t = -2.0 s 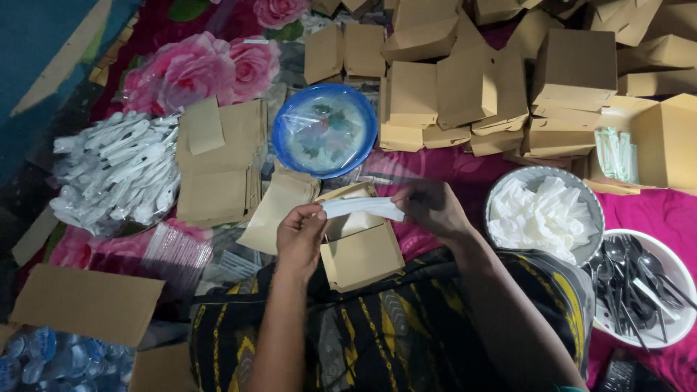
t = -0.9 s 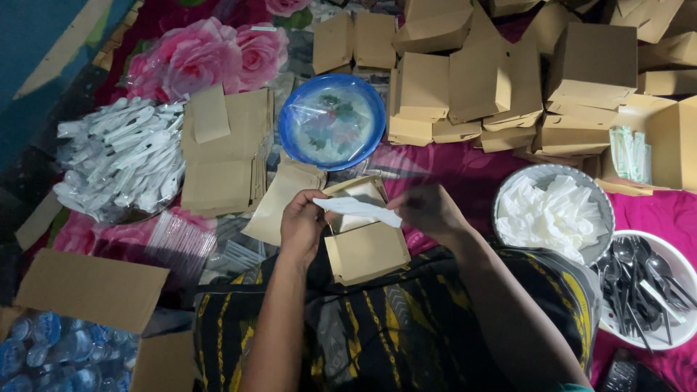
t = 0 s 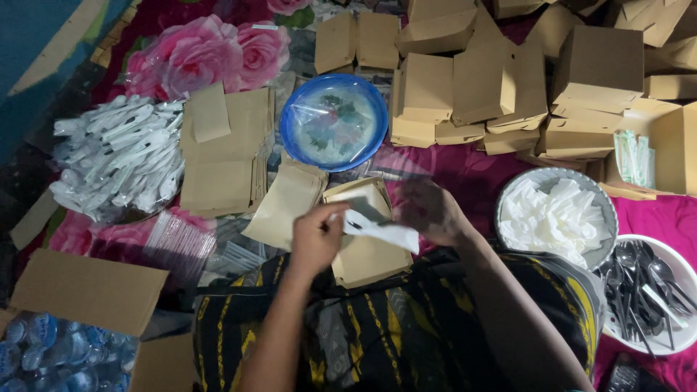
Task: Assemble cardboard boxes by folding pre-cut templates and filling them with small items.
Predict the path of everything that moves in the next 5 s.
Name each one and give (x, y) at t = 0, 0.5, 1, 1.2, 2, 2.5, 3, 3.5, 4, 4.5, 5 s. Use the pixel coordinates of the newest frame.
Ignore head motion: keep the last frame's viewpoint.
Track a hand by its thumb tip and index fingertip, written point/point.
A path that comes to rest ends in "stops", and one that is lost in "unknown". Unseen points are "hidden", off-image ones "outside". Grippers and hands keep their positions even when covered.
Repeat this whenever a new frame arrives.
black plastic spoon wrapped in white tissue: (379, 230) (406, 245) (406, 228) (398, 225) (397, 226) (387, 247) (390, 244) (377, 241) (377, 239) (374, 240) (372, 246)
clear plastic sleeve: hidden hidden hidden (307, 111) (300, 122) (304, 176) (307, 241) (343, 230) (351, 232) (348, 236) (350, 241)
left hand: (341, 219)/(351, 206) (381, 211)/(395, 199) (350, 145)/(343, 130) (308, 118)/(291, 112) (294, 122)/(291, 119) (296, 183)/(296, 157) (306, 242)/(292, 210) (343, 244)/(340, 203) (348, 245)/(349, 205) (351, 243)/(356, 209) (357, 246)/(362, 218)
right hand: (394, 211)/(392, 190) (383, 210)/(380, 219) (399, 207)/(401, 217) (391, 204)/(396, 215) (392, 202)/(399, 216) (369, 222)/(371, 223) (380, 217)/(377, 215) (370, 227)/(374, 217) (372, 229)/(381, 221) (370, 232)/(380, 221) (371, 242)/(376, 224)

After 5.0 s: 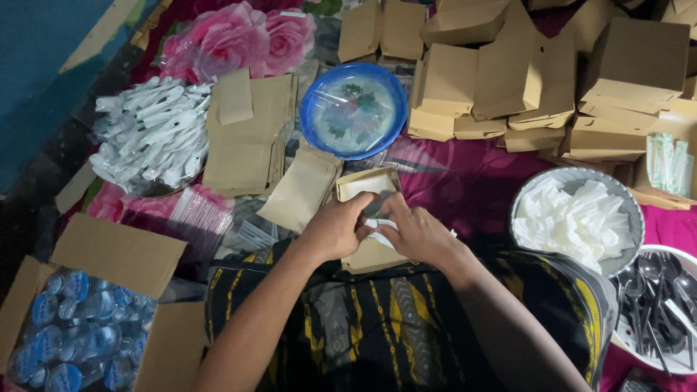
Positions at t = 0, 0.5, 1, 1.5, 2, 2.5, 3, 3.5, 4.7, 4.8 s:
black plastic spoon wrapped in white tissue: (383, 232) (384, 223) (385, 227) (383, 223) (371, 219) (372, 226) (376, 220) (372, 218) (353, 233) (353, 233)
clear plastic sleeve: (362, 225) (338, 215) (337, 222) (336, 240) (322, 245) (339, 243) (346, 226) (345, 228) (351, 234) (351, 234)
left hand: (368, 231)/(375, 204) (339, 215)/(345, 184) (345, 229)/(347, 213) (359, 228)/(360, 215) (351, 227)/(352, 216) (359, 231)/(361, 221) (361, 231)/(362, 214) (357, 235)/(357, 214) (369, 224)/(367, 212) (369, 226)/(367, 212)
right hand: (383, 228)/(388, 211) (406, 221)/(400, 213) (408, 221)/(402, 217) (404, 221)/(399, 197) (393, 241)/(380, 184) (388, 222)/(392, 222) (393, 216)/(392, 211) (403, 208)/(401, 195) (390, 215)/(385, 208) (392, 219)/(385, 202)

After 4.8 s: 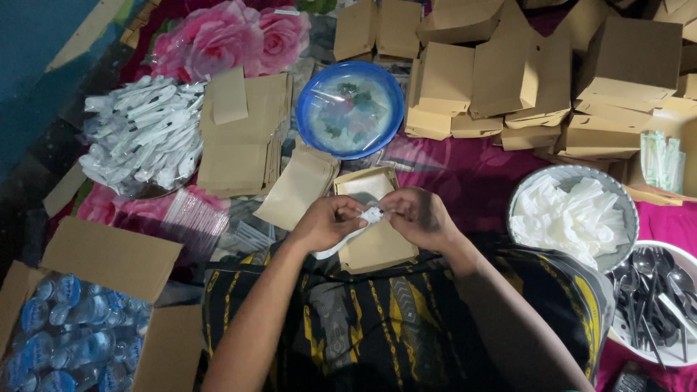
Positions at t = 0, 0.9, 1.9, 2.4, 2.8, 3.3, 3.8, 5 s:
black plastic spoon wrapped in white tissue: (351, 233) (345, 236) (290, 213) (259, 201) (277, 207) (282, 214) (284, 219) (286, 223)
clear plastic sleeve: (348, 234) (345, 236) (292, 211) (263, 201) (279, 206) (284, 213) (288, 218) (289, 221)
left hand: (366, 226)/(364, 212) (370, 220)/(366, 206) (282, 212)/(275, 203) (245, 195)/(246, 193) (266, 197)/(267, 197) (275, 210)/(271, 201) (278, 212)/(280, 210) (282, 212)/(278, 210)
right hand: (390, 219)/(382, 202) (379, 227)/(372, 212) (351, 239)/(354, 237) (387, 266)/(393, 260) unknown

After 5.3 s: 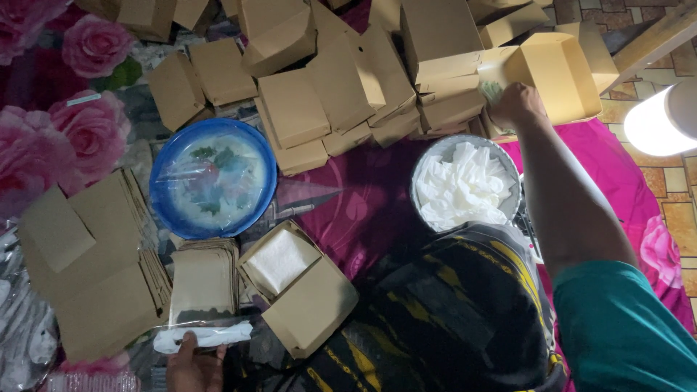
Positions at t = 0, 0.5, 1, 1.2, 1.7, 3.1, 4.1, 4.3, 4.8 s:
black plastic spoon wrapped in white tissue: (203, 336) (204, 334) (204, 329) (203, 327) (198, 330) (204, 327) (203, 318) (200, 320) (186, 332)
clear plastic sleeve: (205, 332) (206, 330) (206, 326) (205, 324) (200, 326) (207, 324) (204, 314) (203, 316) (188, 328)
bunch of green-white wrapped toothpicks: (491, 95) (497, 88) (537, 63) (463, 91) (360, 213) (370, 225) stops
single wrapped toothpick: hidden hidden (500, 107) (500, 107) (500, 107) hidden hidden hidden (358, 209)
left hand: (190, 330)/(191, 332) (190, 329)/(196, 333) (187, 326)/(184, 322) (188, 326)/(185, 320) (183, 328)/(186, 322) (191, 322)/(198, 320) (190, 322)/(192, 308) (188, 325)/(191, 307) (175, 332)/(176, 323)
right hand: (502, 105)/(506, 105) (489, 98)/(508, 99) (525, 74)/(535, 58) (452, 114)/(454, 98) (374, 227)/(360, 192) (519, 88)/(528, 69) (382, 227)/(372, 210) (383, 225)/(375, 213) (358, 213)/(359, 214)

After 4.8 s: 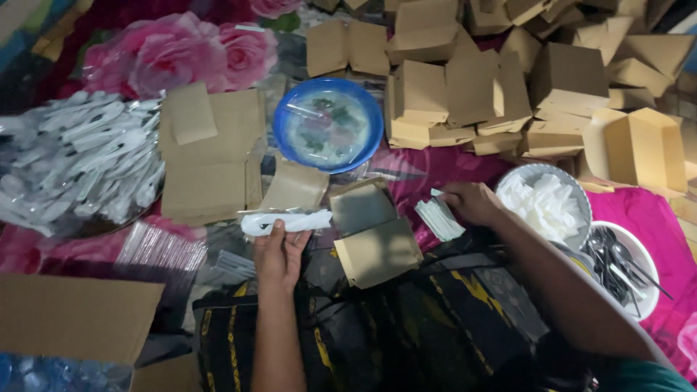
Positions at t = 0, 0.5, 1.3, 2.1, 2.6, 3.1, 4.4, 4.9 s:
single wrapped toothpick: (438, 195) (355, 221) (332, 225) (318, 223) (316, 221) (314, 224) (309, 221) (298, 221)
left hand: (280, 218)/(279, 213) (265, 225)/(266, 212) (275, 227)/(259, 212) (285, 221)/(267, 212) (296, 223)/(270, 210) (306, 224)/(276, 210) (311, 225)/(283, 208) (303, 226)/(277, 211)
right hand: (442, 195)/(440, 198) (377, 225)/(370, 206) (352, 225)/(356, 203) (348, 227)/(362, 205) (341, 224)/(358, 207) (335, 235)/(344, 211) (335, 230)/(344, 212) (336, 230)/(348, 211)

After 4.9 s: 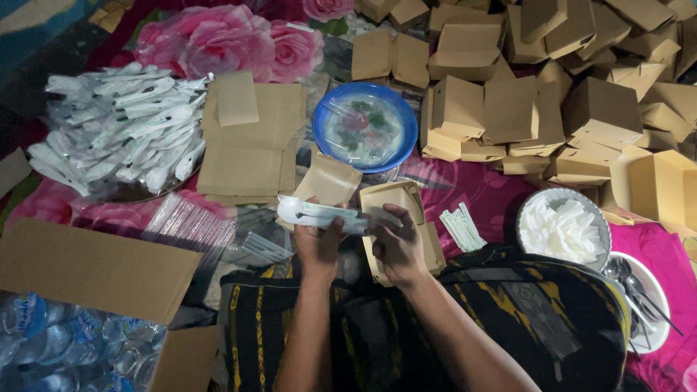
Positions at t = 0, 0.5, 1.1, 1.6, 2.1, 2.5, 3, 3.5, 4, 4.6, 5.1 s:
black plastic spoon wrapped in white tissue: (323, 217) (326, 216) (321, 216) (361, 224) (384, 232) (389, 239) (394, 237) (397, 235) (416, 247) (418, 242) (426, 253)
clear plastic sleeve: (330, 217) (331, 216) (327, 216) (363, 225) (385, 230) (390, 238) (394, 236) (397, 233) (417, 245) (419, 240) (428, 253)
single wrapped toothpick: (335, 213) (338, 214) (328, 213) (369, 223) (392, 232) (398, 238) (398, 233) (403, 231) hidden hidden hidden
left hand: (344, 218)/(318, 200) (346, 210)/(331, 201) (330, 209)/(330, 203) (367, 220)/(367, 216) (385, 233)/(377, 229) (372, 222)/(367, 219) (368, 219)/(357, 209) (383, 228)/(361, 207) (413, 239)/(401, 218) (417, 236)/(403, 217) (408, 231)/(401, 221)
right hand: (374, 226)/(387, 210) (366, 222)/(380, 207) (396, 221)/(406, 208) (400, 246)/(399, 238) (420, 250)/(416, 226) (426, 250)/(420, 240) (428, 245)/(423, 237) (432, 238)/(426, 231) (429, 246)/(434, 248) (430, 237)/(430, 241) (427, 242)/(421, 238)

